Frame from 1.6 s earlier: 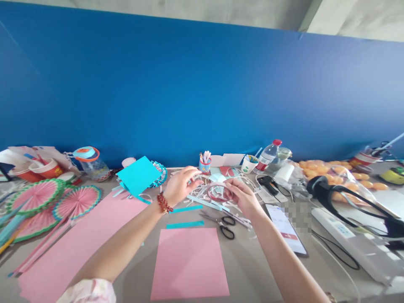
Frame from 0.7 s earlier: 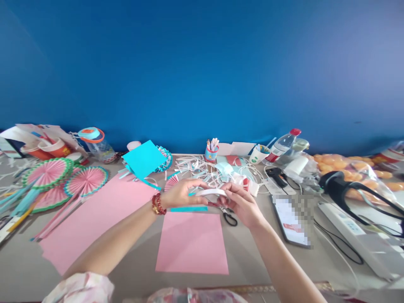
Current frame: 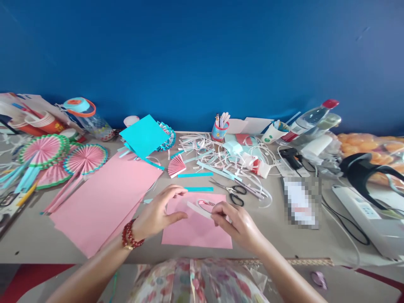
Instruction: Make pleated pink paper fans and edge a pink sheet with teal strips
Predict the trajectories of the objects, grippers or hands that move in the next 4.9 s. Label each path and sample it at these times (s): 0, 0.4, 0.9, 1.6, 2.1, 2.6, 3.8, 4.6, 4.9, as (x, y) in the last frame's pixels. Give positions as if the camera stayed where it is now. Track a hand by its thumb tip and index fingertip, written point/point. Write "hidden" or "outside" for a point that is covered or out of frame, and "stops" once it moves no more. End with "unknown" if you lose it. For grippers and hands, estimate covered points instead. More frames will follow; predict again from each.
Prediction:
white tape roll: (207, 207) (211, 208) (221, 206) (221, 208) (227, 185) (223, 180) stops
left hand: (189, 213)/(189, 192) (184, 203)/(181, 206) (184, 202)/(182, 200) (180, 201)/(179, 204) (182, 187)/(183, 188) (177, 184)/(177, 184) (175, 189)/(178, 190) stops
right hand: (215, 213)/(215, 219) (214, 218)/(215, 219) (221, 212)/(215, 207) (222, 216)/(221, 216) (222, 189)/(221, 189) (214, 185)/(213, 187) (210, 187)/(212, 189) stops

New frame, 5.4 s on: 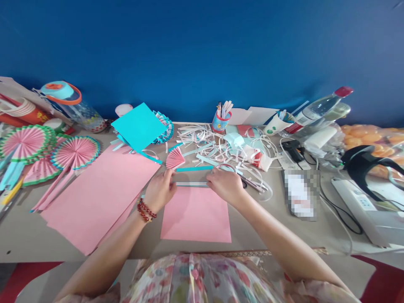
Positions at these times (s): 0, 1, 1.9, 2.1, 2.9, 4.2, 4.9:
white tape roll: (223, 171) (229, 176) (230, 178) (230, 178) (231, 183) (233, 167) (220, 158)
left hand: (172, 182)/(175, 176) (200, 196)/(210, 191) (204, 198)/(211, 191) (209, 202)/(211, 191) (203, 198)/(208, 191) (187, 169)/(184, 172) (177, 170)/(178, 172)
right hand: (210, 181)/(212, 184) (217, 183)/(218, 180) (218, 184)/(218, 185) (218, 187)/(217, 188) (235, 183)/(233, 183) (227, 167)/(225, 167) (211, 164)/(209, 165)

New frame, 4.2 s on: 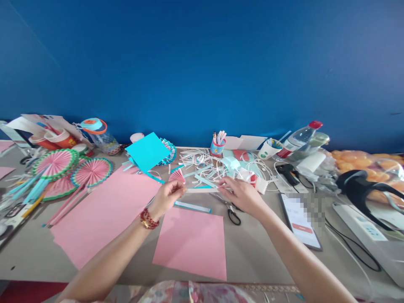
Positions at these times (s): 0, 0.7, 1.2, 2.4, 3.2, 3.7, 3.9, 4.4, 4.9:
white tape roll: (227, 188) (217, 179) (216, 178) (216, 180) (215, 179) (214, 177) stops
left hand: (186, 188)/(183, 191) (178, 189)/(179, 191) (177, 191)/(178, 193) stops
right hand: (222, 187)/(221, 187) (209, 185)/(207, 186) stops

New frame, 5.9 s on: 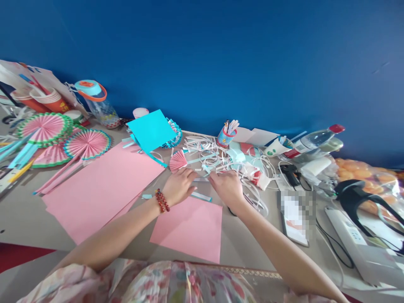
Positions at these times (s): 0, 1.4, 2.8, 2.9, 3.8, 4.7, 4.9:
white tape roll: (225, 173) (226, 201) (227, 207) (227, 205) (227, 181) stops
teal paper strip: (200, 179) (204, 211) (199, 212) (202, 211) (201, 175) (195, 170) (197, 170)
left hand: (194, 184)/(197, 177) (193, 217)/(200, 212) (200, 174)/(200, 175) (206, 187)/(204, 192) (202, 177)/(198, 183) (196, 170)/(192, 177) (202, 178)/(197, 184)
right hand: (212, 179)/(214, 179) (223, 211)/(217, 212) (226, 218)/(218, 220) (227, 218)/(218, 219) (223, 193)/(216, 194) (222, 193)/(214, 195) (224, 190)/(215, 192)

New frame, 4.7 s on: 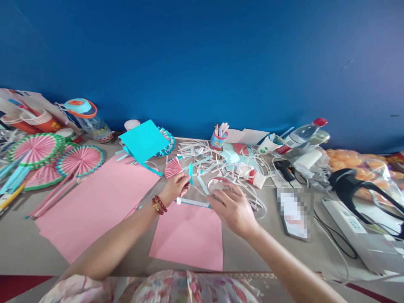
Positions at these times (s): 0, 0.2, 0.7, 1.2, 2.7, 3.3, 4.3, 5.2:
white tape roll: (220, 186) (221, 185) (236, 187) (236, 191) (226, 206) (223, 202) (223, 195) (222, 187)
teal paper strip: (190, 176) (191, 176) (205, 187) (205, 194) (203, 201) (205, 205) (203, 198) (198, 201)
left hand: (191, 176)/(187, 183) (196, 183)/(192, 190) (199, 192)/(194, 202) (200, 199)/(200, 211) (199, 205)/(203, 211) (197, 207)/(198, 215) (201, 200)/(195, 202) (204, 193)/(202, 199)
right hand: (217, 196)/(209, 200) (219, 193)/(210, 196) (220, 193)/(215, 193) (218, 192)/(215, 193) (215, 198)/(215, 199) (218, 207)/(214, 203) (217, 198)/(214, 195) (220, 195)/(214, 198)

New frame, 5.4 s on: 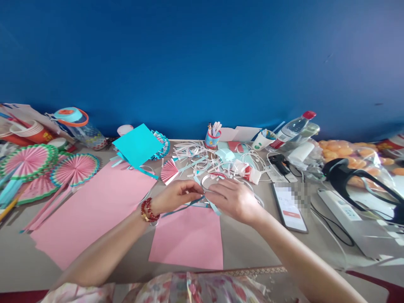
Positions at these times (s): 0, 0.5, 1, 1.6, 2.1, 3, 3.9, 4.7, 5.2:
white tape roll: (215, 183) (213, 183) (213, 183) (209, 185) (209, 186) (213, 186) (228, 191) hidden hidden
teal paper strip: (184, 207) (184, 218) (193, 214) (188, 228) (181, 232) (183, 225) (184, 213) (189, 194) (193, 197)
left hand: (202, 195)/(203, 196) (205, 200)/(205, 201) (201, 199)/(200, 205) (195, 201)/(196, 206) (189, 204)/(191, 209) (178, 205)/(181, 210) (179, 192)/(191, 191) (184, 205)/(191, 195) (192, 201)/(193, 203)
right hand: (213, 195)/(208, 198) (217, 204)/(209, 204) (215, 203)/(209, 204) (212, 202)/(207, 202) (213, 201)/(208, 202) (217, 199)/(211, 199) (217, 194)/(216, 194) (218, 201)/(219, 203) (218, 201)/(219, 203)

